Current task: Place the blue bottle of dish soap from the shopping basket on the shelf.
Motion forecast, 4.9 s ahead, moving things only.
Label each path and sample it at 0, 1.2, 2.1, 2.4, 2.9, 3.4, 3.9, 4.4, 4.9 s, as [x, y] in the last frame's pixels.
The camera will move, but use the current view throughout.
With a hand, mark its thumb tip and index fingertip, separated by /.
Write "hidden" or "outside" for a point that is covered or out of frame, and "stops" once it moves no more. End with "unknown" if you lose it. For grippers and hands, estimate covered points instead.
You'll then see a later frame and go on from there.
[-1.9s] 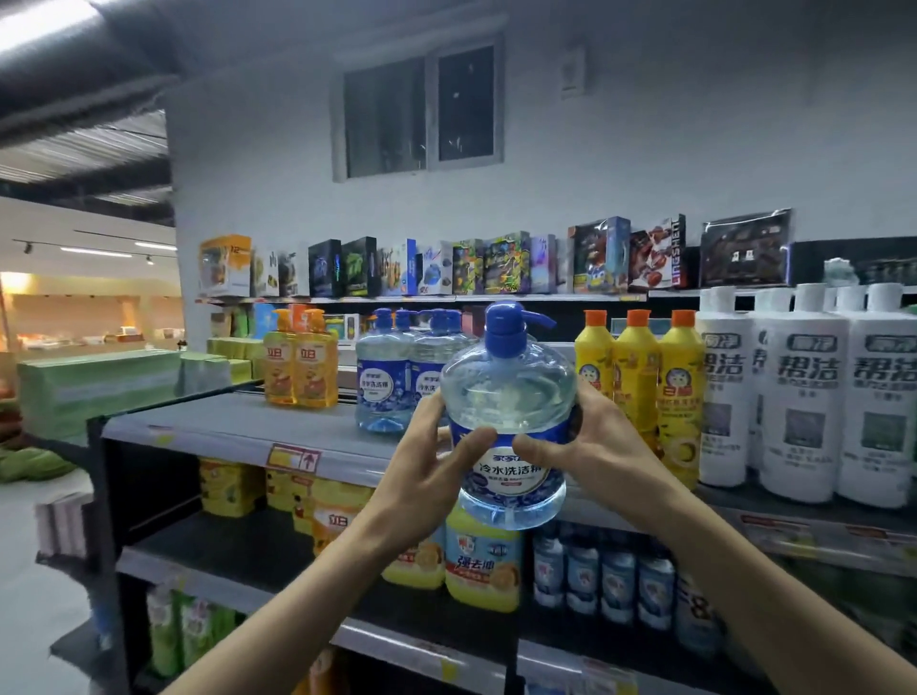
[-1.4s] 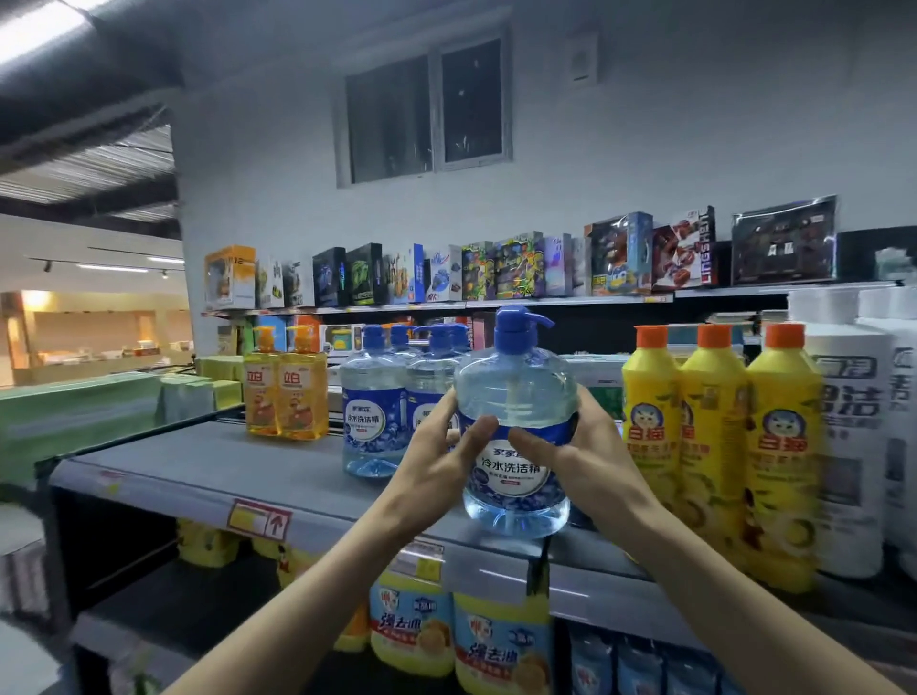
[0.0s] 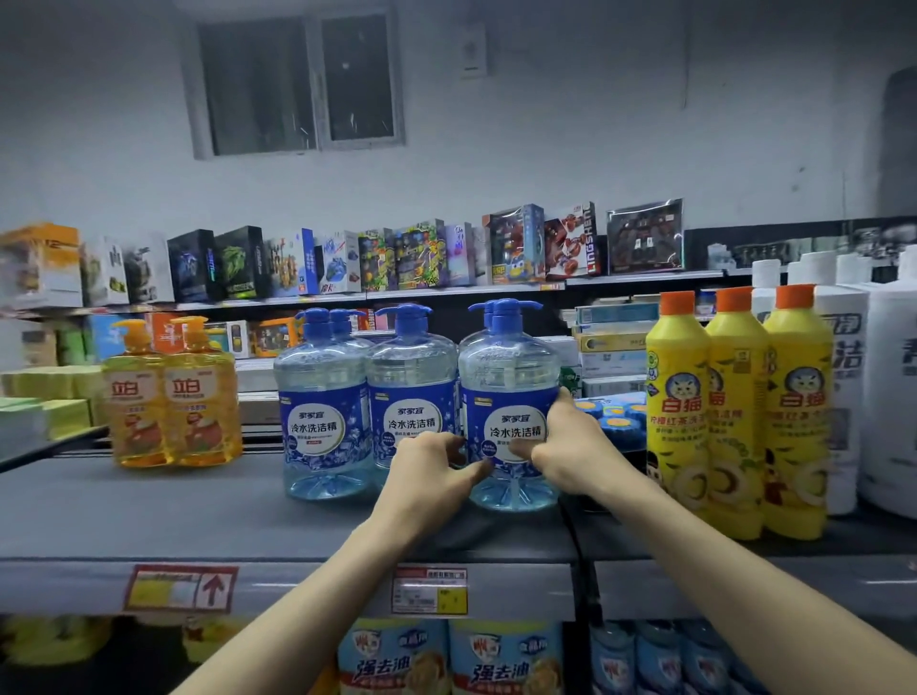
left hand: [492, 460]/[481, 448] [418, 433]/[378, 407] [408, 435]/[379, 414] [391, 474]/[381, 437] [478, 548]/[482, 509] outside unknown
right hand: [518, 453]/[540, 408] [479, 429]/[561, 375] [472, 428]/[560, 378] [490, 442]/[549, 398] [517, 566]/[543, 507] outside unknown

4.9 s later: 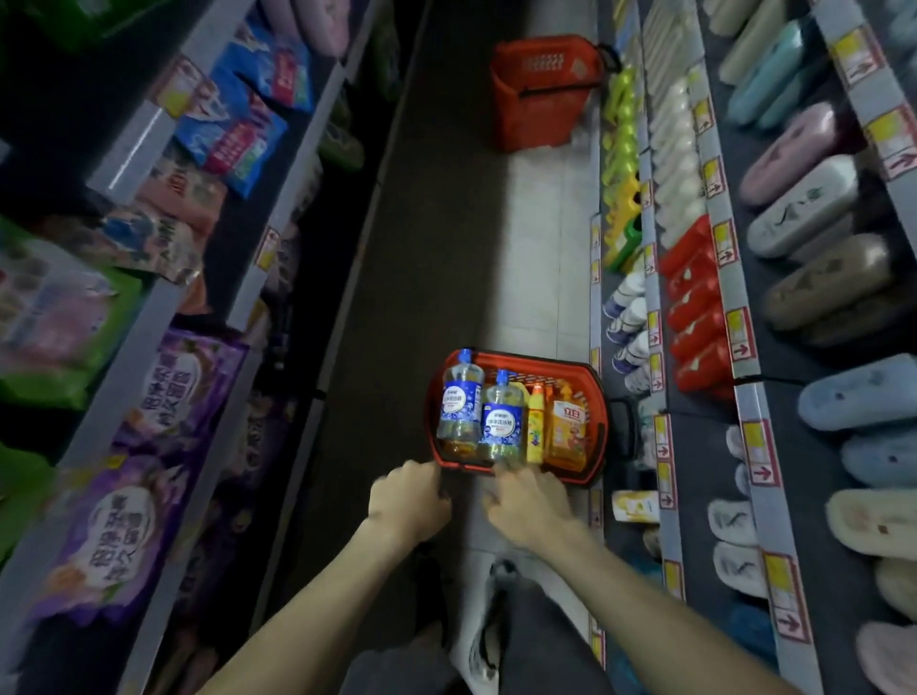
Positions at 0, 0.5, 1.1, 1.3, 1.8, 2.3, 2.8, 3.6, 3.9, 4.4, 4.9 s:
clear blue dish soap pump bottle: [460, 403] [460, 403] [462, 393] [460, 395] [459, 398] [467, 397] [481, 355] [446, 302] [372, 317] [38, 232] hidden
left hand: [441, 491]/[438, 480] [452, 427]/[446, 429] [460, 419]/[444, 414] [463, 421]/[443, 420] [465, 419]/[461, 431] [476, 423]/[476, 429] [489, 391]/[481, 406] [430, 313]/[418, 288] [359, 315]/[339, 265] outside unknown
right hand: [483, 487]/[497, 470] [488, 422]/[497, 420] [467, 382]/[479, 378] [461, 377]/[480, 375] [447, 377]/[470, 375] [452, 376]/[472, 364] [472, 340]/[492, 316] [440, 300]/[443, 226] [367, 304]/[345, 197] outside unknown

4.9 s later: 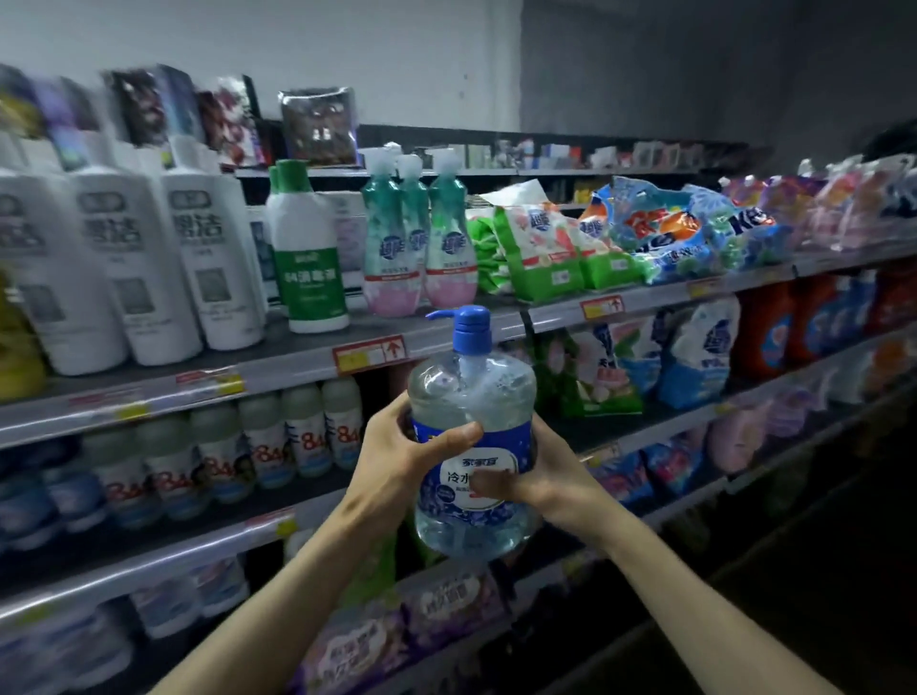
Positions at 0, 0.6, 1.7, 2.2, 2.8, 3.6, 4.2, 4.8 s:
clear blue dish soap pump bottle: [473, 447] [246, 626] hidden outside outside outside outside outside
left hand: [476, 431]/[457, 394] [246, 582]/[214, 519] unknown
right hand: [475, 480]/[478, 406] [246, 637]/[259, 524] unknown

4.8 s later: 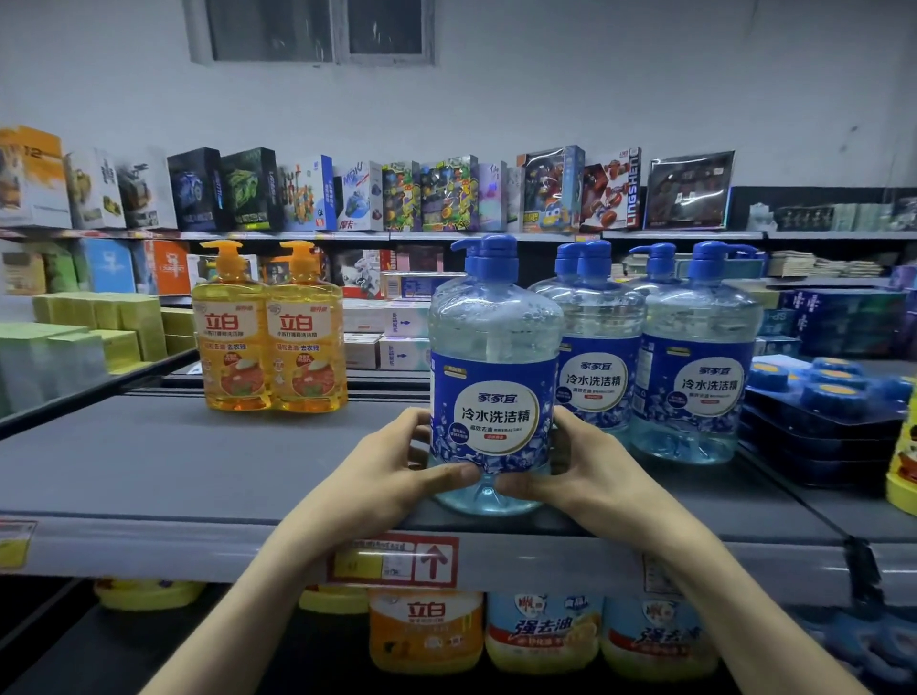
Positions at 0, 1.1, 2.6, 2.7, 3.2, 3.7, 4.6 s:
clear blue dish soap pump bottle: [493, 391] [532, 402] hidden hidden hidden hidden hidden
left hand: [477, 468]/[458, 418] [631, 584]/[569, 489] unknown
right hand: [493, 485]/[505, 419] [723, 588]/[705, 493] unknown

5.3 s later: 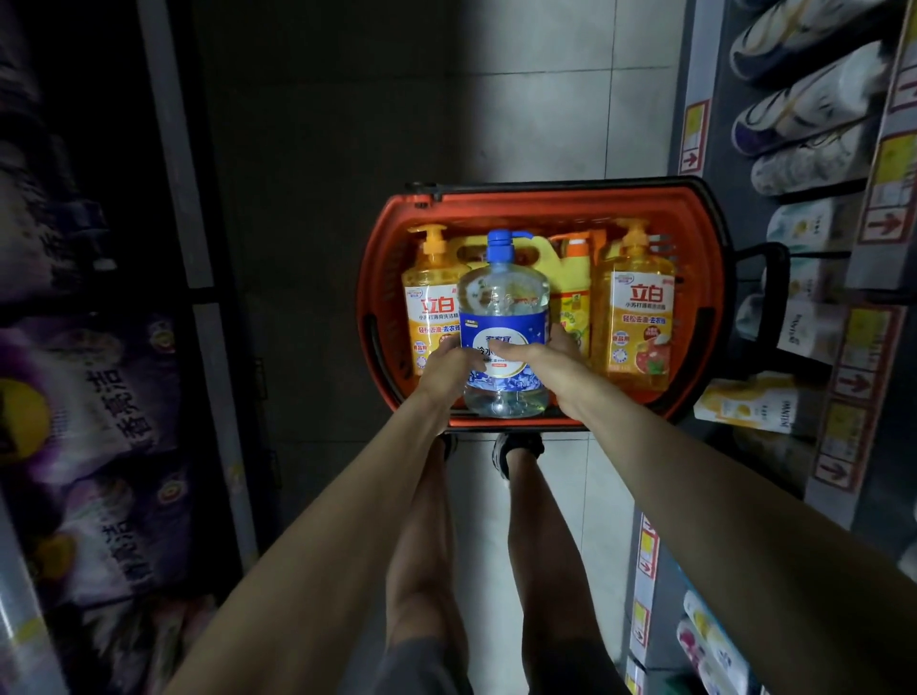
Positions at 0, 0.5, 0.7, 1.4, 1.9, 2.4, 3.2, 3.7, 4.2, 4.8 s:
clear blue dish soap pump bottle: [503, 335] [521, 344] [533, 350] hidden hidden hidden hidden hidden hidden hidden
left hand: [483, 371]/[486, 349] [499, 369]/[482, 352] [510, 347]/[496, 338] unknown
right hand: [484, 345]/[518, 326] [508, 355]/[529, 334] [523, 368]/[542, 332] unknown

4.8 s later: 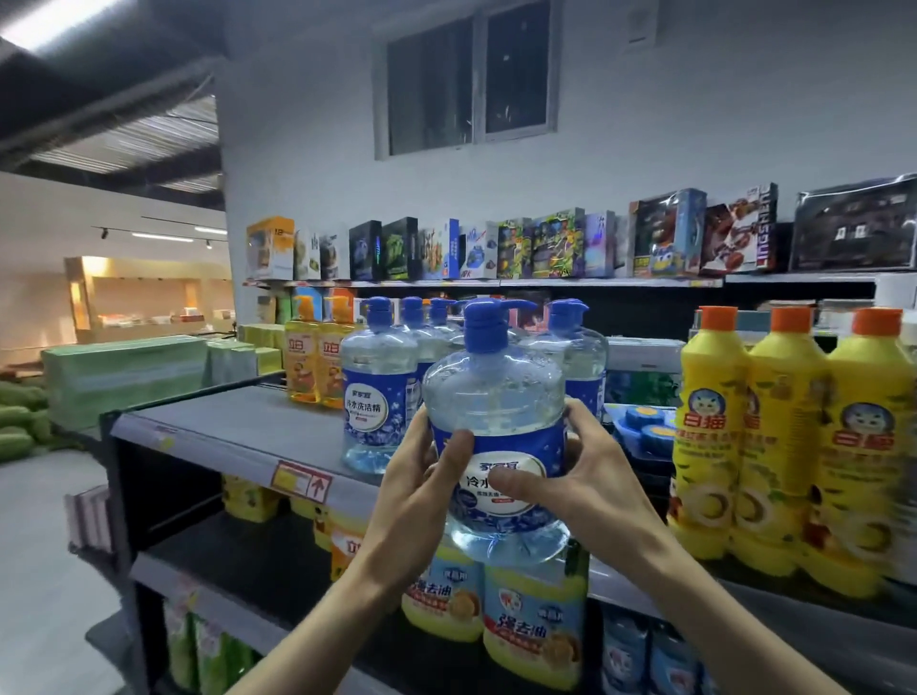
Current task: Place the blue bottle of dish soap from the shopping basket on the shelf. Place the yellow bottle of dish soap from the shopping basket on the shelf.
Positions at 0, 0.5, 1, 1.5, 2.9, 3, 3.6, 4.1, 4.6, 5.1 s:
clear blue dish soap pump bottle: [496, 449] [458, 405] [458, 416] [452, 411] [443, 407] [443, 407] [443, 407] hidden hidden hidden
left hand: [464, 428]/[473, 395] [432, 387]/[437, 356] [440, 387]/[440, 367] [407, 451]/[418, 418] [404, 465]/[410, 421] [414, 478]/[422, 428] outside unknown
right hand: [491, 479]/[524, 411] [441, 423]/[480, 382] [439, 421]/[476, 393] [431, 441]/[470, 419] [435, 465]/[473, 441] [454, 488]/[493, 455] outside unknown

